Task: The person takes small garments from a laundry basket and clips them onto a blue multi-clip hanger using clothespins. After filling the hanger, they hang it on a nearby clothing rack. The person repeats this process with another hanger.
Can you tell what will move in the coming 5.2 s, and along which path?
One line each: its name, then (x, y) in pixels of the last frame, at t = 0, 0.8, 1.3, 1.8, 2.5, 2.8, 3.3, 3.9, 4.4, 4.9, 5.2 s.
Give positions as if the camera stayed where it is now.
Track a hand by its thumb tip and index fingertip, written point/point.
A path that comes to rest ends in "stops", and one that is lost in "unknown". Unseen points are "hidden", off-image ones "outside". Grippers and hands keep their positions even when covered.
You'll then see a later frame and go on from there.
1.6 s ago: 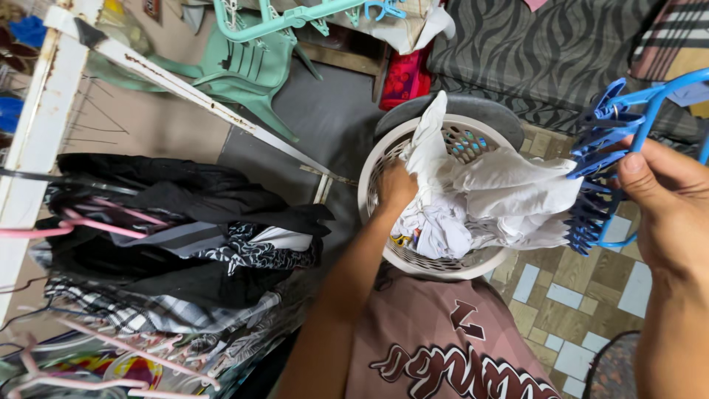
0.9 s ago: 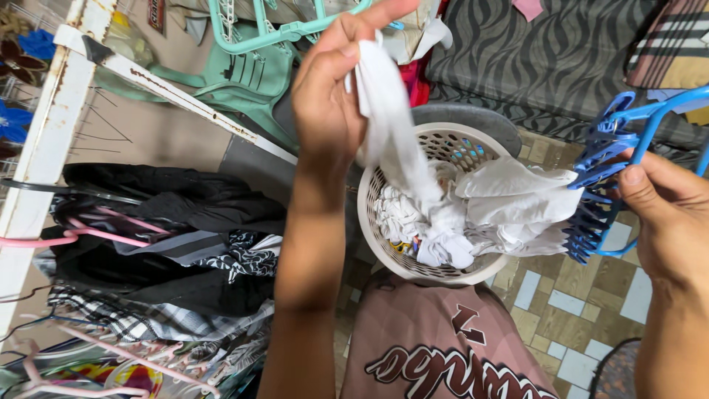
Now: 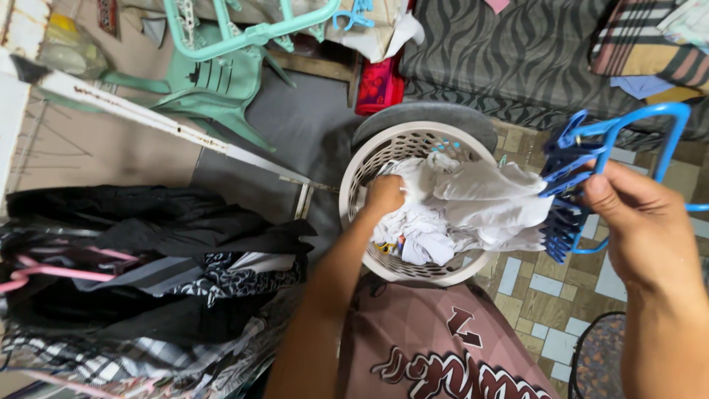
blue multi-clip hanger: (587, 175) (579, 170) (508, 162) (455, 172) (476, 185) (470, 189) (465, 185) (515, 174) (564, 174) (554, 180) (548, 176)
small white garment: hidden (385, 207) (404, 195) (431, 215) (435, 210) (431, 220) (431, 221) (438, 194) (482, 168) (473, 164) (471, 163)
bundle of white laundry: (421, 235) (421, 235) (421, 235) (421, 235) (421, 235) (421, 235) (421, 235) (421, 235) (397, 197) (408, 203) (404, 206)
left hand: (405, 194)/(405, 185) (389, 191)/(387, 184) (427, 178)/(407, 166) (443, 179)/(433, 166) (419, 205)/(419, 191) (414, 205)/(418, 195) (419, 205)/(421, 195) (407, 165)/(409, 152) (445, 240)/(453, 239) (379, 180)/(373, 180) (396, 198)/(393, 198)
right hand: (592, 180)/(582, 160) (577, 184)/(576, 150) (506, 178)/(510, 137) (471, 200)/(466, 169) (454, 192)/(456, 160) (453, 190)/(453, 171) (452, 186)/(455, 170) (521, 163)/(531, 135) (613, 158)/(613, 152) (591, 164)/(588, 162) (582, 165)/(579, 161)

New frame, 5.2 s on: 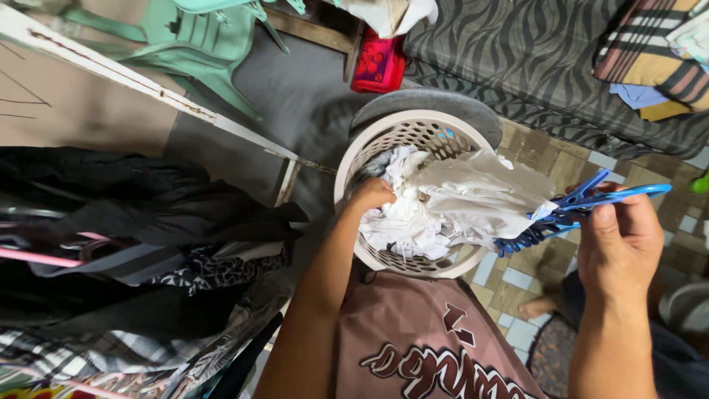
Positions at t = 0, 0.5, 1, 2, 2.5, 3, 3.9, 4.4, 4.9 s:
blue multi-clip hanger: (567, 213) (566, 224) (561, 223) (590, 215) (605, 216) (588, 215) (573, 223) (567, 217) (582, 205)
small white garment: (487, 186) (488, 200) (486, 209) (500, 193) (510, 188) (511, 196) (499, 205) hidden hidden
white garment with straps: hidden (390, 171) (421, 185) (373, 162) (373, 162) (402, 173) hidden hidden hidden
small white cloth: hidden hidden hidden hidden hidden hidden (483, 150) (490, 180) (479, 187)
bundle of white laundry: (401, 211) (410, 234) (410, 234) (406, 230) (410, 218) (403, 228) stops
left hand: (393, 201)/(389, 200) (390, 152)/(381, 153) (398, 153)/(416, 163) (379, 220)/(380, 219) (406, 196)/(403, 193) (388, 143)/(386, 147) (491, 135)/(481, 135) (453, 194)/(465, 163) (402, 205)/(408, 194)
right hand: (605, 208)/(600, 202) (597, 217)/(595, 209) (583, 216)/(584, 203) (633, 206)/(629, 204) (645, 211)/(642, 205) (629, 206)/(623, 205) (589, 207)/(598, 188) (545, 185)/(555, 188) (589, 149)/(600, 142)

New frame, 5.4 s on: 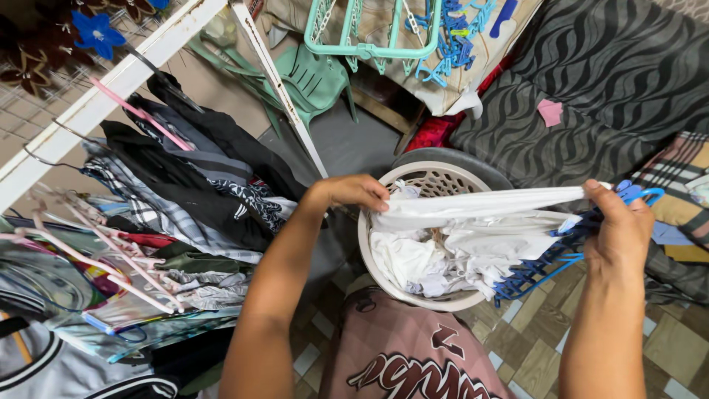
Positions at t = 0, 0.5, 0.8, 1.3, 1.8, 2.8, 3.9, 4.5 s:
blue multi-clip hanger: (565, 246) (574, 251) (555, 247) (505, 231) (503, 211) (494, 232) (453, 216) (574, 111)
small white cloth: (476, 205) (478, 202) (431, 197) (431, 220) (430, 223) (398, 202) (386, 206) (390, 108)
left hand: (386, 211)/(383, 214) (366, 197)/(367, 198) (368, 166)/(373, 164) (451, 199)/(459, 197) (440, 188)/(442, 185) (409, 173)/(412, 166) (396, 183)/(399, 173) (354, 167)/(351, 150)
right hand: (593, 187)/(598, 188) (615, 189)/(627, 196) (602, 188)/(597, 188) (507, 182)/(499, 178) (469, 182)/(473, 172) (423, 175)/(438, 159) (496, 246)/(509, 240) (638, 123)/(649, 137)

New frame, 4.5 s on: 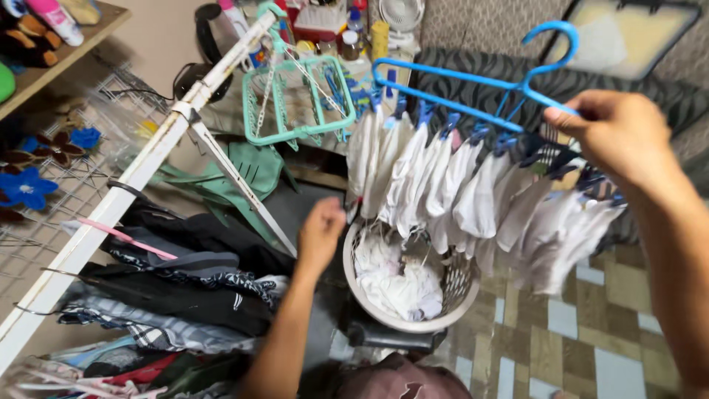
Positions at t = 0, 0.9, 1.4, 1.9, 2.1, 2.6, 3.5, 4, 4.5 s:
blue multi-clip hanger: (504, 120) (368, 107) (265, 163) (233, 148) (247, 168) stops
small white cloth: (363, 155) (273, 164) (220, 211) hidden hidden hidden hidden hidden hidden
bundle of white laundry: (399, 283) (399, 283) (399, 283) (399, 283) (399, 283) (399, 283) (432, 266) (424, 263) (432, 276)
left hand: (342, 216)/(335, 202) (323, 332)/(322, 325) (314, 369)/(309, 362) (307, 361)/(307, 356) (306, 345)/(308, 340) (345, 311)/(342, 303) (395, 325)/(394, 311) (402, 290)/(397, 279) (444, 314)/(443, 303)
right hand: (550, 115)/(561, 123) (411, 102)/(408, 108) (285, 149)/(279, 155) (256, 150)/(250, 143) (305, 145)/(304, 132) (507, 304)/(507, 296) (465, 241)/(469, 231) (448, 324)/(443, 308) (464, 305)/(462, 287)

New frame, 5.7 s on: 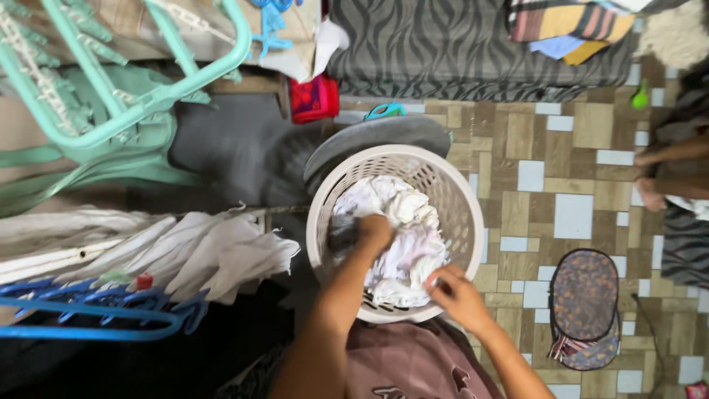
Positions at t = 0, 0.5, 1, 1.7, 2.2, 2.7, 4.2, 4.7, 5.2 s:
blue hanger with multicolored clips: hidden hidden hidden outside outside outside outside (530, 363) (521, 305)
bundle of white laundry: (397, 238) (394, 228) (402, 230) (384, 223) stops
left hand: (387, 226)/(383, 227) (398, 261)/(385, 256) (383, 215)/(381, 192) outside outside outside (370, 29)/(378, 44) (514, 285)/(507, 280) (491, 289)/(491, 273)
right hand: (429, 290)/(432, 284) (415, 260)/(405, 239) (427, 272)/(427, 254) (429, 227)/(432, 217) (434, 228)/(436, 220) (431, 222)/(432, 219) (434, 218)/(434, 210) (494, 311)/(485, 258) (502, 294)/(505, 270)

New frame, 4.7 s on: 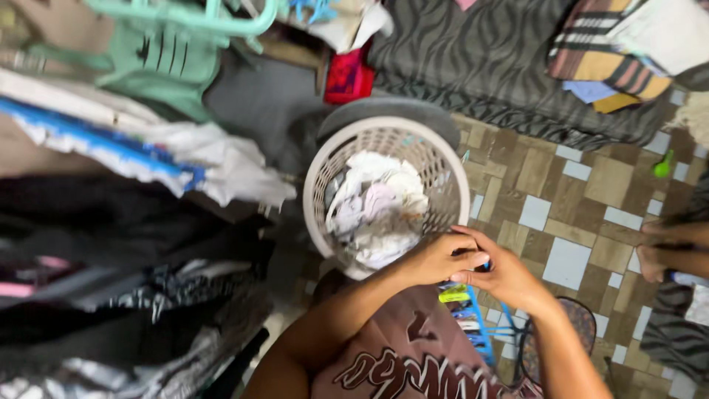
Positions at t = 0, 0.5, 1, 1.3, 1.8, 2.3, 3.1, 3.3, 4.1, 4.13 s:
blue hanger with multicolored clips: (474, 316) (479, 269) (491, 271) (499, 269) (502, 270) (515, 245) (508, 267) (505, 275) (559, 277) (559, 277)
bundle of white laundry: (377, 205) (377, 205) (377, 203) (375, 205) (424, 299) stops
small white underwear: hidden hidden hidden hidden (382, 200) (412, 214) (450, 256) (453, 254) (478, 207) (472, 204)
left hand: (480, 259)/(475, 257) (459, 262)/(461, 248) (389, 224)/(387, 208) (344, 182)/(337, 172) (396, 198)/(390, 199) (423, 219)/(421, 203) (453, 252)/(462, 244) (458, 253)/(467, 244) (401, 169)/(401, 162) (400, 176)/(400, 170)
right hand: (454, 275)/(456, 226) (468, 270)/(476, 247) (522, 264)/(538, 249) (526, 268)/(545, 254) (521, 257)/(539, 239) (515, 233)/(532, 212) (484, 248)/(494, 234) (485, 249)/(498, 231) (565, 232)/(581, 235) (564, 232)/(580, 235)

